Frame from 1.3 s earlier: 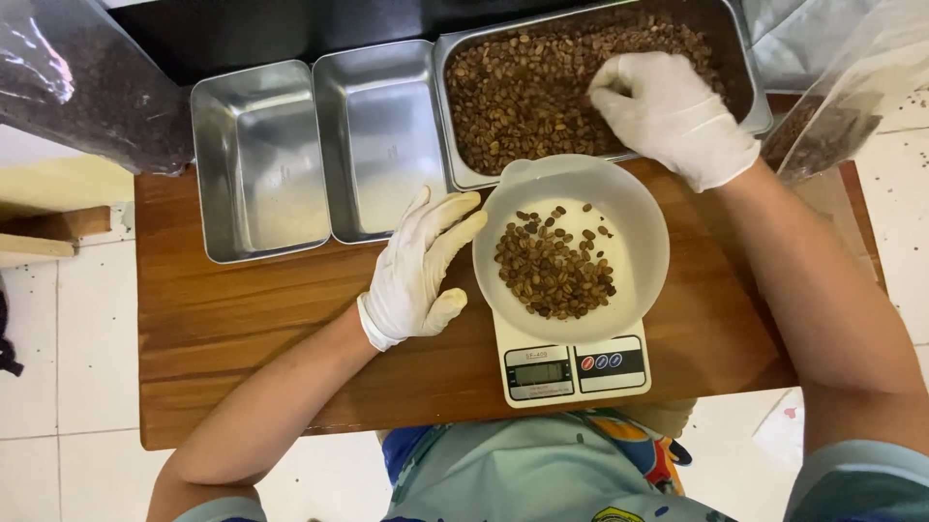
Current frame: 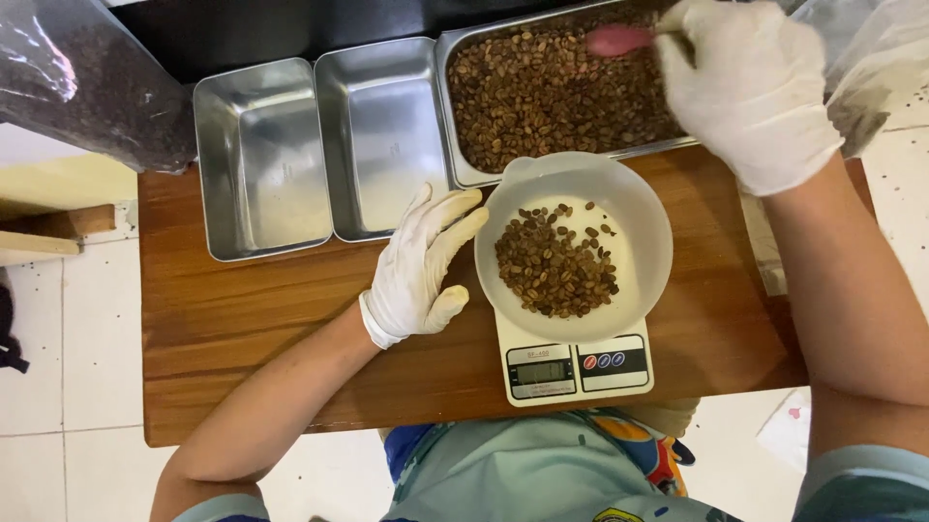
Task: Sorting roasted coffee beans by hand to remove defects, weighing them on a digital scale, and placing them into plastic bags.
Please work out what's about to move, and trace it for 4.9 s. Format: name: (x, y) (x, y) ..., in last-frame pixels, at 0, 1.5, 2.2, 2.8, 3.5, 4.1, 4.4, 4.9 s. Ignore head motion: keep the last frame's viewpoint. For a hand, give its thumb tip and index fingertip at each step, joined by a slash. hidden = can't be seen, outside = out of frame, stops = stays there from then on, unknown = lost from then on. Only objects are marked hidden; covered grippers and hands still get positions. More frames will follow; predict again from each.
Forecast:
small red plastic spoon: (624, 39) (558, 199) hidden hidden (560, 183) (613, 120) (599, 118) (574, 116)
right hand: (673, 38)/(664, 45) (596, 166)/(586, 180) (676, 98)/(681, 94) (619, 86)/(607, 103) (607, 137)/(597, 151) (655, 91)/(661, 114) (610, 111)/(592, 131) (599, 102)/(579, 119)

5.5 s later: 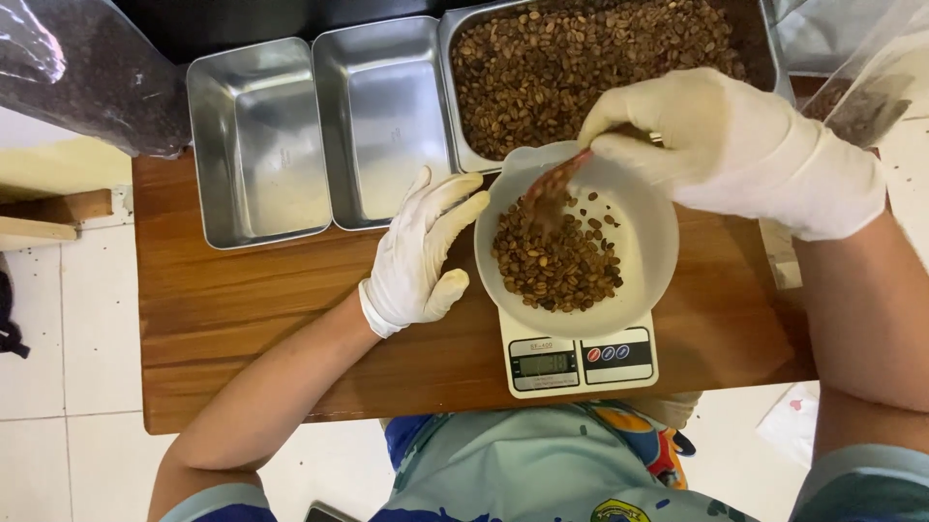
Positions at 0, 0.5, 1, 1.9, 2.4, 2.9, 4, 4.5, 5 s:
small red plastic spoon: (562, 174) (614, 14) (595, 67) (564, 158) (583, 110) (598, 73) (580, 103) (582, 92) (583, 84)
right hand: (609, 136)/(590, 154) (660, 14)/(634, 21) (607, 76)/(600, 92) (609, 121)/(592, 135) unknown

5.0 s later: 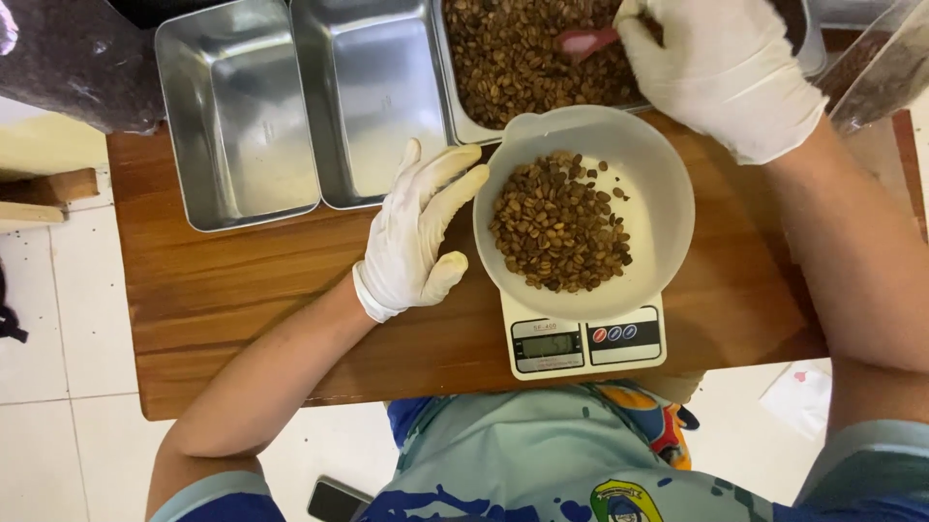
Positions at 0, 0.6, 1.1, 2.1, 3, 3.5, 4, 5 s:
small red plastic spoon: (592, 41) (598, 40) (580, 77) (603, 27) (566, 101) (582, 42) (575, 19) (819, 287)
right hand: (629, 26)/(631, 51) (642, 24)/(637, 59) (655, 23)/(627, 36) (647, 8)/(672, 35) (624, 47)/(606, 56) outside (647, 10)/outside (748, 257)/(744, 284)

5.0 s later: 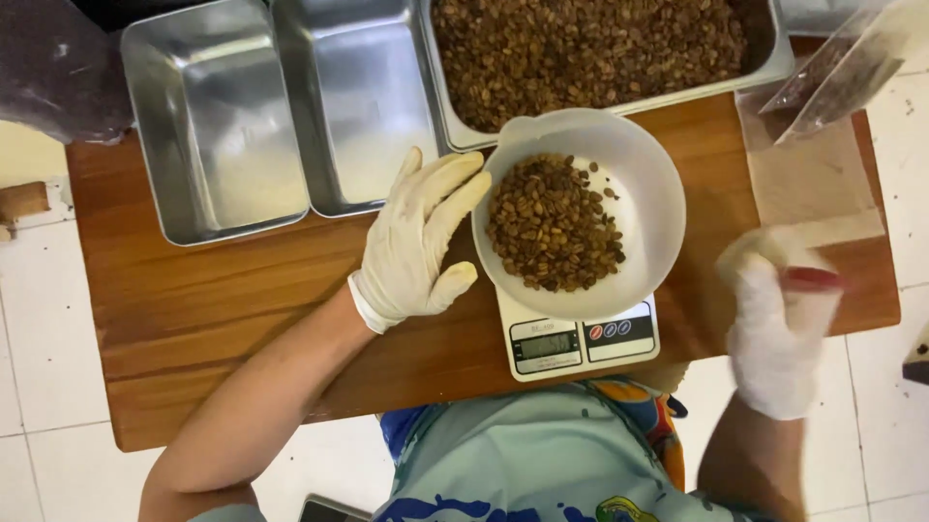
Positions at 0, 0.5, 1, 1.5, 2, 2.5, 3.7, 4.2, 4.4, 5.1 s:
small red plastic spoon: (807, 278) (662, 388) (650, 394) (646, 396) (683, 368) (703, 270) (833, 375) (687, 362) (542, 310) (578, 285)
translucent plastic bowl with spout: (579, 215) (579, 215) (579, 215) (579, 215) (503, 266) (401, 307) (391, 364) (391, 364) (391, 364) (453, 318)
white digital kitchen scale: (578, 322) (578, 322) (578, 322) (578, 322) (578, 322) (578, 322) (648, 311) (312, 340) (59, 391) (103, 250)
left hand: (470, 272)/(485, 177) (476, 288)/(496, 180) (489, 296)/(507, 188) (513, 314)/(521, 232) (468, 367)/(454, 359) (407, 383)/(408, 384) (642, 404)/(649, 384) (378, 456)/(387, 438) (142, 433)/(158, 414) (135, 312)/(160, 282)
right hand: (741, 253)/(735, 279) (626, 347)/(633, 318) (617, 341)/(606, 323) (620, 332)/(605, 326) (662, 291)/(658, 284) (679, 239)/(656, 205) (761, 281)/(739, 271) (629, 292)/(590, 265) (497, 306)/(502, 251) (562, 271)/(541, 227)

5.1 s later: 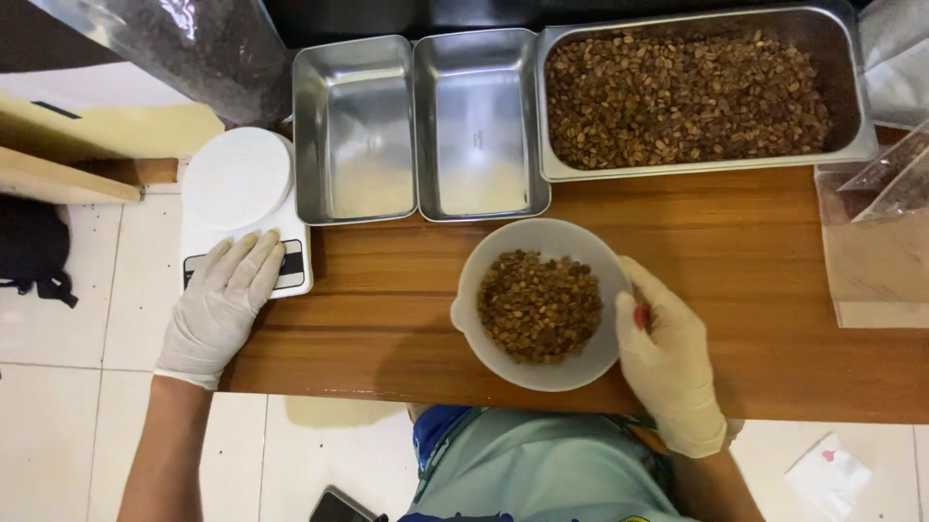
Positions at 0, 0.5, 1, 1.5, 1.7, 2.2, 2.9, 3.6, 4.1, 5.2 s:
small red plastic spoon: (642, 315) (716, 284) (744, 295) (731, 292) (748, 284) (625, 263) (606, 242) (602, 246) (601, 254) (560, 178)
translucent plastic bowl with spout: (543, 304) (633, 275) (630, 272) (624, 268) (622, 270) (629, 276) (644, 282) (648, 286) (645, 286) (641, 286)
left hand: (252, 270)/(279, 249) (280, 291)/(291, 244) (260, 263)/(209, 223) (316, 251)/(222, 215) (501, 311)/(477, 249) (562, 281)/(575, 239) (575, 333)/(570, 275) (572, 328)/(567, 289) (572, 329)/(566, 288) (581, 342)/(557, 296)
right hand: (628, 299)/(613, 258) (712, 273)/(696, 240) (725, 267)/(711, 247) (724, 264)/(722, 233) (732, 274)/(751, 226) (642, 272)/(662, 252) (639, 230)/(643, 219) (626, 234)/(628, 221) (622, 243)/(624, 229) (601, 149)/(596, 157)

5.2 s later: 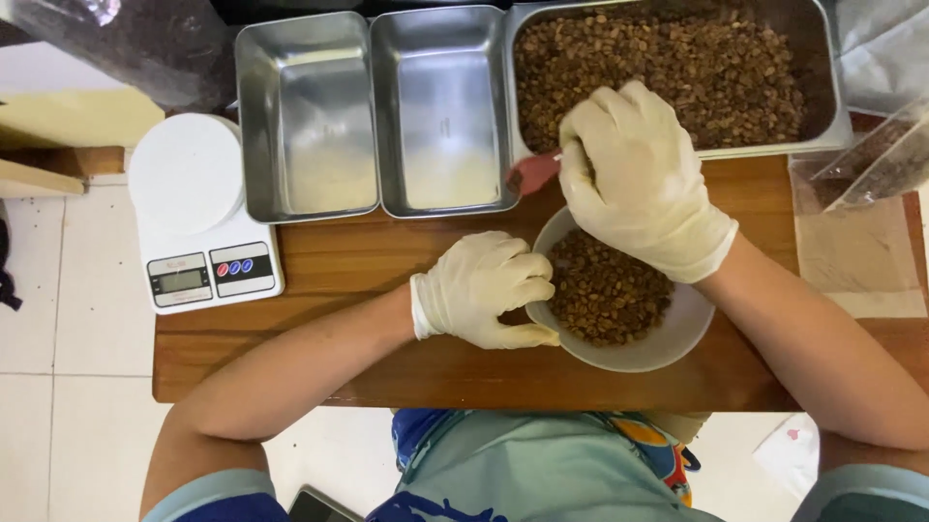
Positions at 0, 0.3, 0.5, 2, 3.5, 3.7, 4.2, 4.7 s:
small red plastic spoon: (537, 171) (364, 123) (348, 97) (570, 245) (595, 212) (572, 232) (562, 236) (559, 243)
translucent plastic bowl with spout: (621, 284) (615, 288) (604, 289) (618, 284) (602, 266) (610, 272) stops
dark roasted coffee bean: hidden (345, 139) (326, 177) stops
left hand: (560, 343)/(536, 295) (557, 341)/(524, 296) (552, 329)/(526, 287) (532, 266)/(537, 258) (516, 253)/(549, 230) stops
right hand: (580, 140)/(575, 148) (394, 95)/(410, 110) (404, 85)/(407, 95) (588, 210)/(607, 220) (624, 181)/(649, 191) (599, 203)/(615, 209) (583, 211)/(593, 212) (576, 214)/(598, 223)

